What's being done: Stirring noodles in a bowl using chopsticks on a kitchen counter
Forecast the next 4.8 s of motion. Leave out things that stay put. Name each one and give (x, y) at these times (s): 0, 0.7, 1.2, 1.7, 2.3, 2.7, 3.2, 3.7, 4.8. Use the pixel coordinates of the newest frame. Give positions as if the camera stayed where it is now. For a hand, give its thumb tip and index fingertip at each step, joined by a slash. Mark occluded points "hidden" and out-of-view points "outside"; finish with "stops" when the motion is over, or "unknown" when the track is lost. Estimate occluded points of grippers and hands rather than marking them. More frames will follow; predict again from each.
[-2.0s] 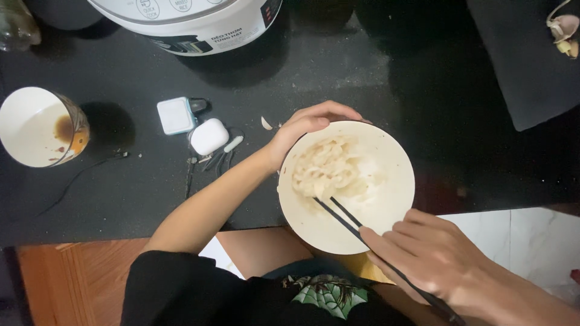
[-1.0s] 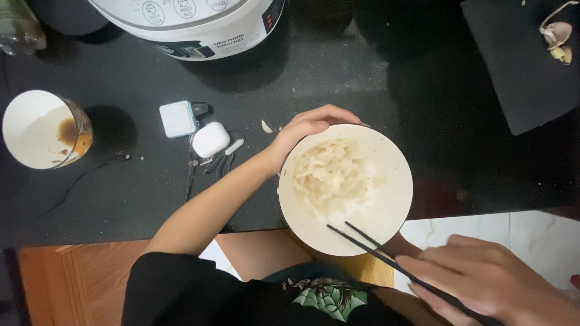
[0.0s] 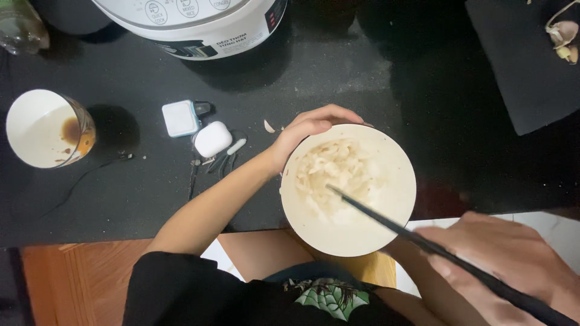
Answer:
pair of black chopsticks: (440, 254) (386, 235) (423, 231) (394, 251) (408, 222) (457, 222) (454, 221) (434, 205) (416, 251)
right hand: (436, 261)/(403, 233) (375, 230)/(366, 213) (414, 230)/(397, 208) (385, 252)/(370, 231) (397, 221)/(387, 194) (453, 220)/(440, 205) (435, 207)/(421, 201) (419, 184)/(402, 190) (398, 244)/(388, 227)

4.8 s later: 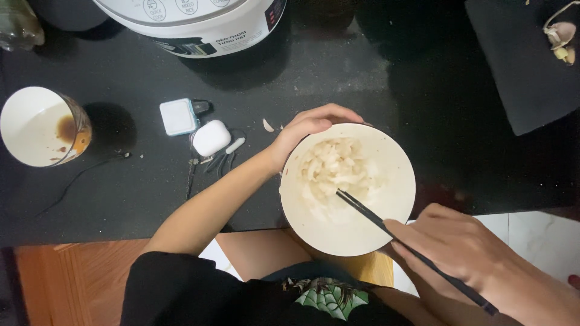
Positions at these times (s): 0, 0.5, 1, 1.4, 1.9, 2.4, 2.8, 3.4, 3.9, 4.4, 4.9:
pair of black chopsticks: (415, 252) (426, 255) (411, 265) (393, 235) (453, 254) (440, 239) (445, 243) (461, 237) (439, 224) (433, 237) (450, 251)
right hand: (397, 244)/(386, 228) (406, 243)/(396, 223) (393, 260)/(382, 245) (379, 230)/(370, 215) (437, 255)/(408, 233) (421, 231)/(402, 214) (426, 238)/(413, 216) (443, 233)/(427, 211) (422, 219)/(409, 201) (415, 234)/(404, 213) (436, 252)/(417, 235)

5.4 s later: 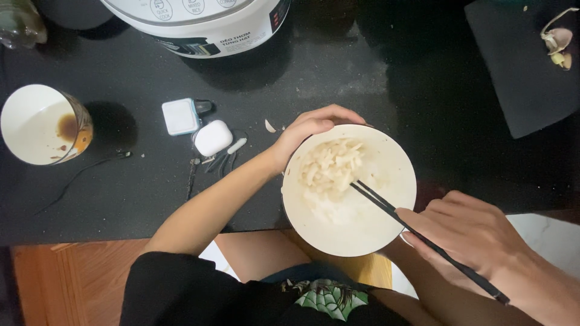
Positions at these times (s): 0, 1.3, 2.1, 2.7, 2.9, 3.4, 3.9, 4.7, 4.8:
pair of black chopsticks: (429, 242) (447, 250) (432, 223) (400, 253) (410, 245) (452, 241) (389, 233) (467, 227) (464, 221)
right hand: (406, 227)/(403, 218) (428, 246)/(401, 226) (411, 217)/(398, 202) (384, 253)/(374, 236) (393, 240)/(383, 225) (437, 240)/(417, 219) (376, 231)/(365, 221) (446, 233)/(422, 218) (441, 226)/(419, 212)

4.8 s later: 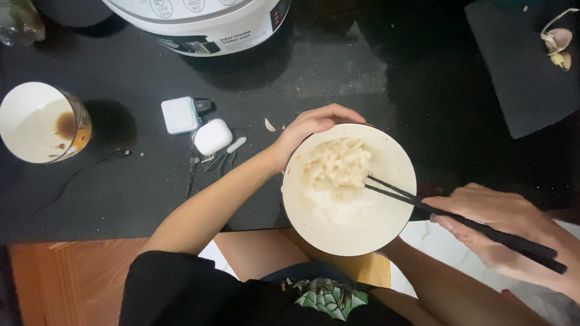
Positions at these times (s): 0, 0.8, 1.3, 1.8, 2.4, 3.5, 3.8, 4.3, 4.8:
pair of black chopsticks: (464, 221) (453, 243) (463, 211) (468, 225) (469, 214) (468, 224) (461, 228) (453, 240) (457, 231)
right hand: (441, 226)/(419, 212) (438, 244)/(410, 232) (443, 207)/(425, 205) (457, 227)/(431, 210) (460, 198)/(432, 199) (461, 212)/(435, 215) (442, 218)/(439, 222) (440, 232)/(436, 242) (439, 241)/(437, 230)

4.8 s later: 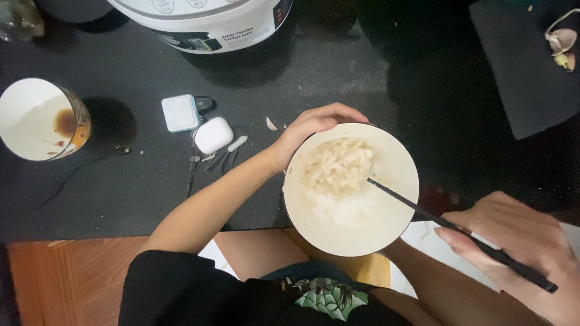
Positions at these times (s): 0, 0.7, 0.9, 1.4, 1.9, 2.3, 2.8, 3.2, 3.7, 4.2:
pair of black chopsticks: (461, 234) (458, 228) (450, 204) (426, 200) (451, 230) (430, 251) (404, 235) (444, 239) (369, 241) (416, 236)
pale flat noodles: (339, 166) (338, 166) (334, 165) (328, 170) (327, 173) (330, 172) (329, 162) (340, 160) (342, 162) (346, 161)
right hand: (443, 244)/(440, 232) (446, 231)/(437, 212) (439, 200)/(428, 193) (416, 196)/(400, 188) (444, 238)/(421, 224) (425, 262)/(403, 236) (386, 235)/(390, 212) (429, 247)/(425, 242) (362, 252)/(365, 230) (409, 234)/(400, 228)

